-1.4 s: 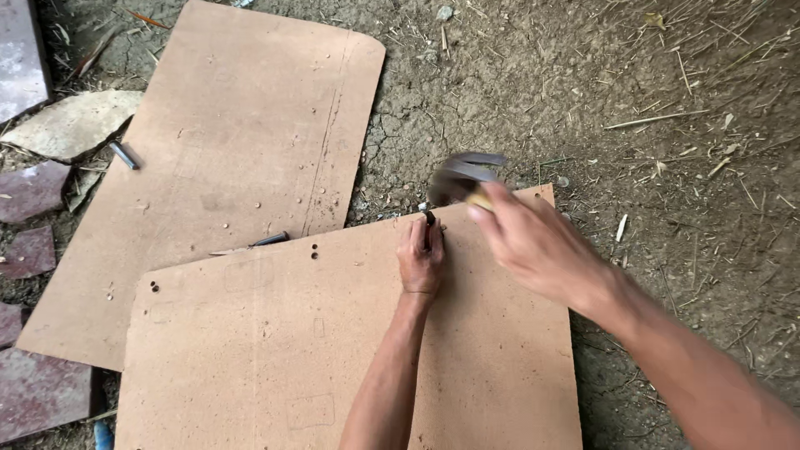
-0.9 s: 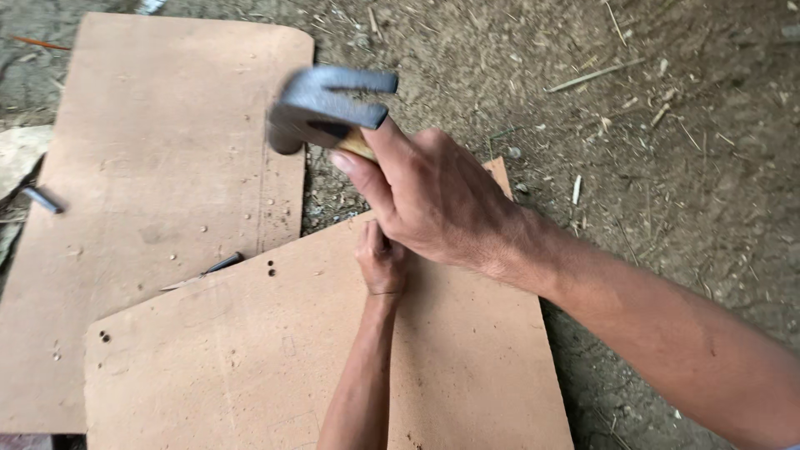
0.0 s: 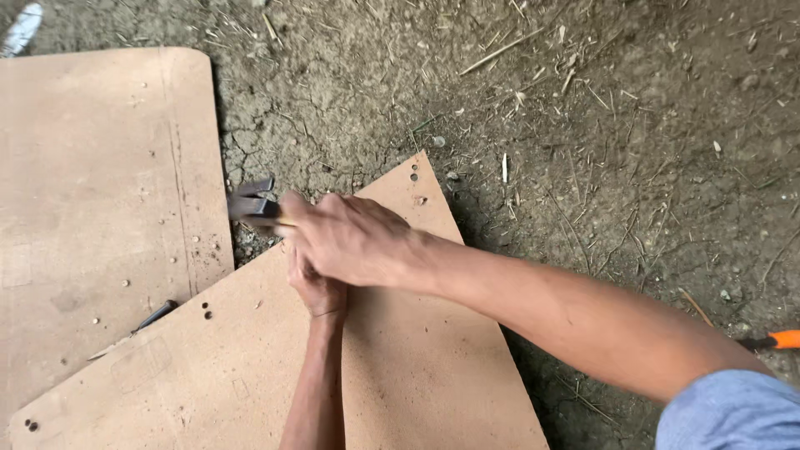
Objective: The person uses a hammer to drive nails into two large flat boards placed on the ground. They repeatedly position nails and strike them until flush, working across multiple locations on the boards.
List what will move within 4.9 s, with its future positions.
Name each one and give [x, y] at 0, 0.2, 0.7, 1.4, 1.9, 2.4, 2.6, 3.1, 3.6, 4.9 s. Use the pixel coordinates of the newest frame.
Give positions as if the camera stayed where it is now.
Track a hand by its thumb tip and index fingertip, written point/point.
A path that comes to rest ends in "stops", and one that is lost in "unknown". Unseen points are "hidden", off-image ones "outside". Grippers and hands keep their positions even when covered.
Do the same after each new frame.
claw hammer with wooden handle: [278, 219] [282, 202] [382, 231] [389, 229] [389, 229] [391, 225] [393, 224] [374, 175] [366, 167] [513, 250]
metal hole punch: hidden hidden [315, 240] [299, 217] [322, 223] [326, 219] [332, 217] [360, 195] [365, 188] [350, 197]
left hand: [326, 241]/[325, 236] [327, 240]/[324, 244] [325, 236]/[325, 233] [317, 221]/[315, 209] [334, 232]/[332, 211] [339, 230]/[337, 207] [342, 228]/[344, 207] [354, 199]/[367, 192] [359, 198]/[372, 189] [355, 207]/[356, 192]
right hand: [308, 231]/[309, 216] [306, 217]/[313, 209] [367, 255]/[391, 221] [367, 253]/[389, 228] [368, 251]/[388, 221] [372, 249]/[391, 221] [373, 248]/[393, 219] [389, 172]/[396, 189] [370, 148]/[383, 173] [510, 252]/[517, 243]

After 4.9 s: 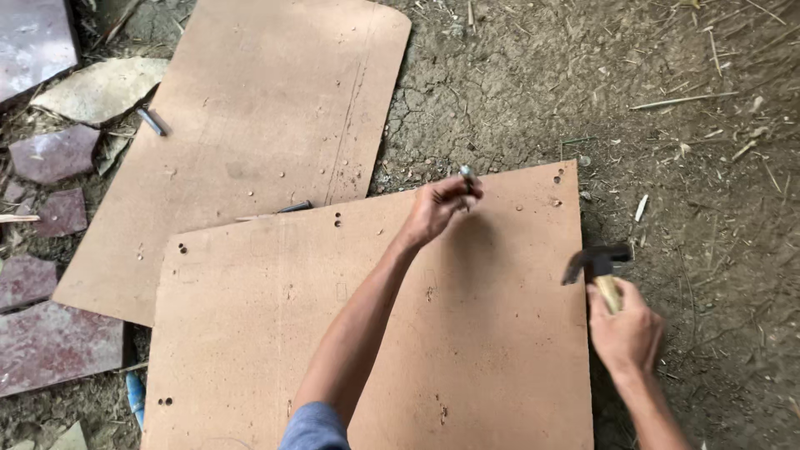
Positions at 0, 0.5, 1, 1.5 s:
claw hammer with wooden handle: [608, 290] [615, 316] stops
metal hole punch: [469, 183] [459, 204] [466, 199] [423, 188]
left hand: [469, 193]/[476, 180] [457, 207]/[461, 201] [454, 189]/[450, 198] [422, 209]/[420, 202]
right hand: [598, 294]/[607, 288] [604, 312]/[620, 307] [500, 265]/[513, 244] [459, 300]/[486, 223]

